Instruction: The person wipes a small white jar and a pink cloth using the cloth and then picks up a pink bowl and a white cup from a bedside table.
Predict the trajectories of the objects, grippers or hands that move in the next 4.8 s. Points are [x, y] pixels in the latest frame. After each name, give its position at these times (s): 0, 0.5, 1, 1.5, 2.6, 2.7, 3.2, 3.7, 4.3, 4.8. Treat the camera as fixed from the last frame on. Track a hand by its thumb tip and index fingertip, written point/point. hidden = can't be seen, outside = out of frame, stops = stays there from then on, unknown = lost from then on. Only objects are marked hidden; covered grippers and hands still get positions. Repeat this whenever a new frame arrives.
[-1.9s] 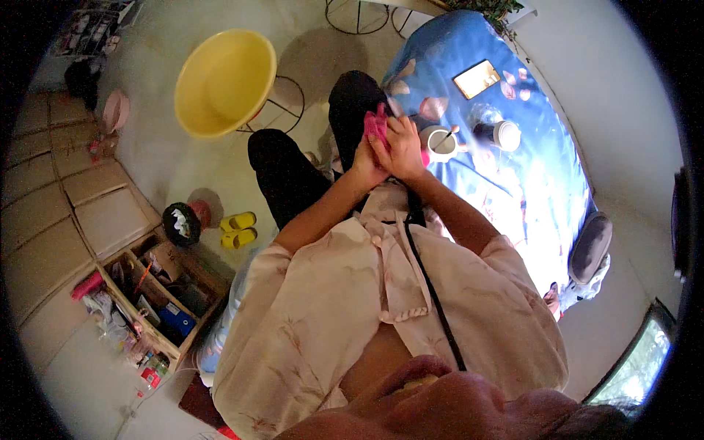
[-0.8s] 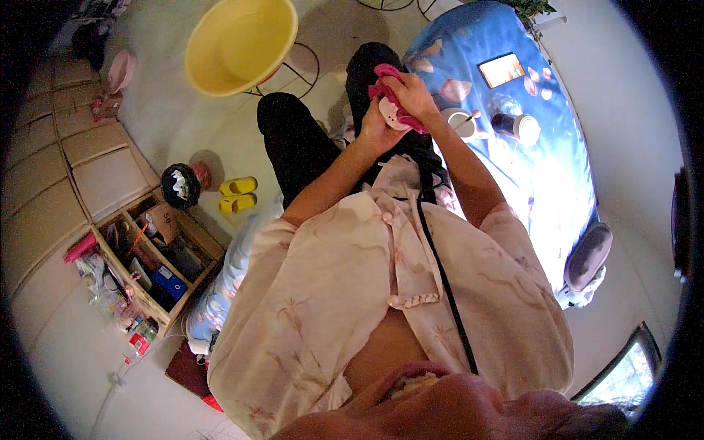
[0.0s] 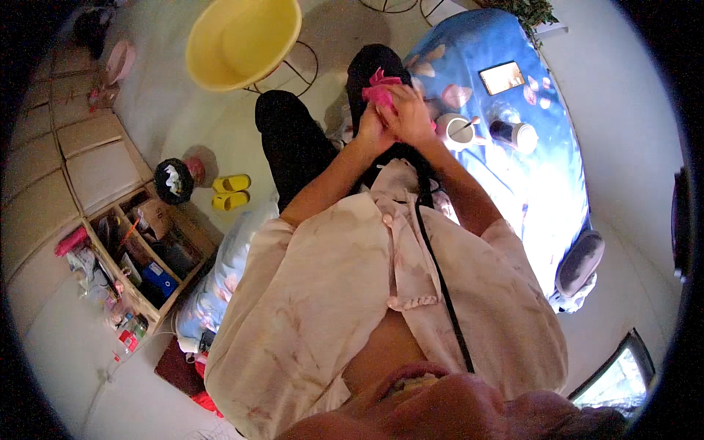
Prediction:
pink cloth: [381, 91] [391, 102] [390, 99] [376, 95] [396, 102] [400, 102] [384, 92] [404, 100] [419, 104] [397, 90]
small round white lid: hidden hidden hidden hidden [386, 110] [384, 109] [385, 108] [387, 106] [402, 106] [399, 107]
left hand: [377, 91]/[396, 84] [379, 96]/[411, 93] [377, 87]/[406, 83] [373, 88]/[397, 86] [372, 85]/[399, 83] [372, 86]/[400, 84] [374, 85]/[398, 79] [367, 88]/[398, 83] [386, 82]/[418, 87] [383, 80]/[411, 78]
right hand: [379, 103]/[379, 89] [394, 129]/[384, 113] [396, 125]/[387, 110] [379, 109]/[379, 90] [402, 116]/[397, 99] [405, 121]/[399, 103] [383, 101]/[379, 84] [402, 123]/[400, 101] [420, 123]/[417, 106] [396, 95]/[397, 81]

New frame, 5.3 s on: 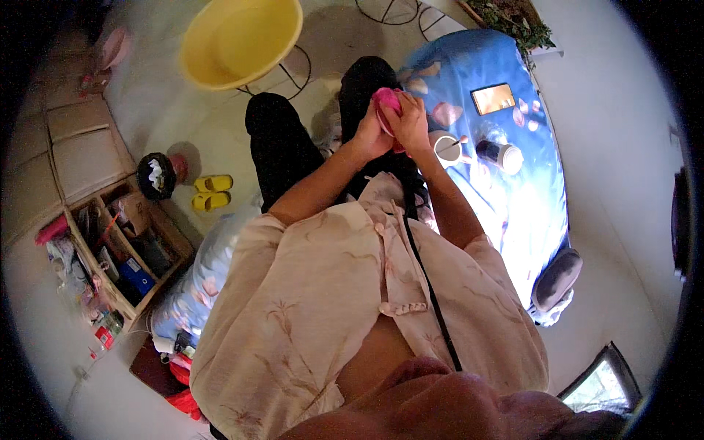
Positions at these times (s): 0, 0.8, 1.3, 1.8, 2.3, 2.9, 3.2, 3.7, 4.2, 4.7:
pink cloth: [387, 104] [389, 101] [438, 115] [384, 114] [380, 99] [374, 108] [384, 90] [383, 113] [424, 107] [399, 112]
left hand: [373, 93]/[401, 93] [365, 94]/[397, 94] [363, 93]/[399, 97] stops
right hand: [383, 106]/[387, 92] [374, 106]/[386, 94] [465, 90]/[447, 81] [385, 137]/[382, 118] [378, 99]/[383, 89] [373, 123]/[371, 99] [382, 84]/[389, 82] [380, 133]/[375, 110] [442, 93]/[430, 89] [399, 110]/[399, 95]

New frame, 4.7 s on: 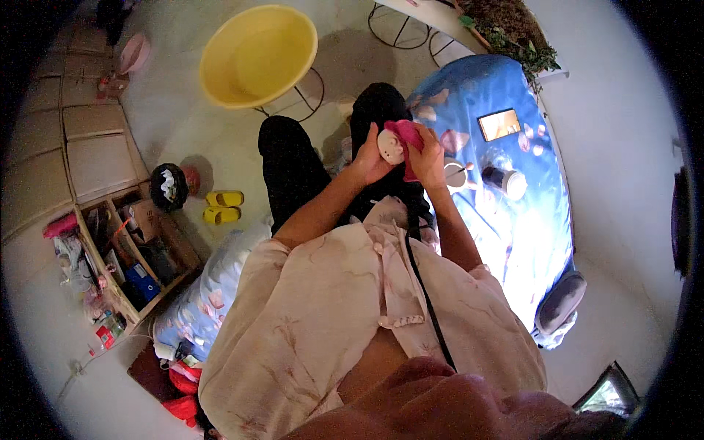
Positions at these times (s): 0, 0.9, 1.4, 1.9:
pink cloth: [408, 139] [414, 147] [415, 153] [412, 141]
left hand: [370, 118]/[402, 120] [394, 124]/[419, 134] [400, 128]/[417, 135] [389, 121]/[413, 128]
right hand: [408, 136]/[408, 122] [414, 147]/[422, 133] [417, 157]/[424, 141] [415, 139]/[420, 127]

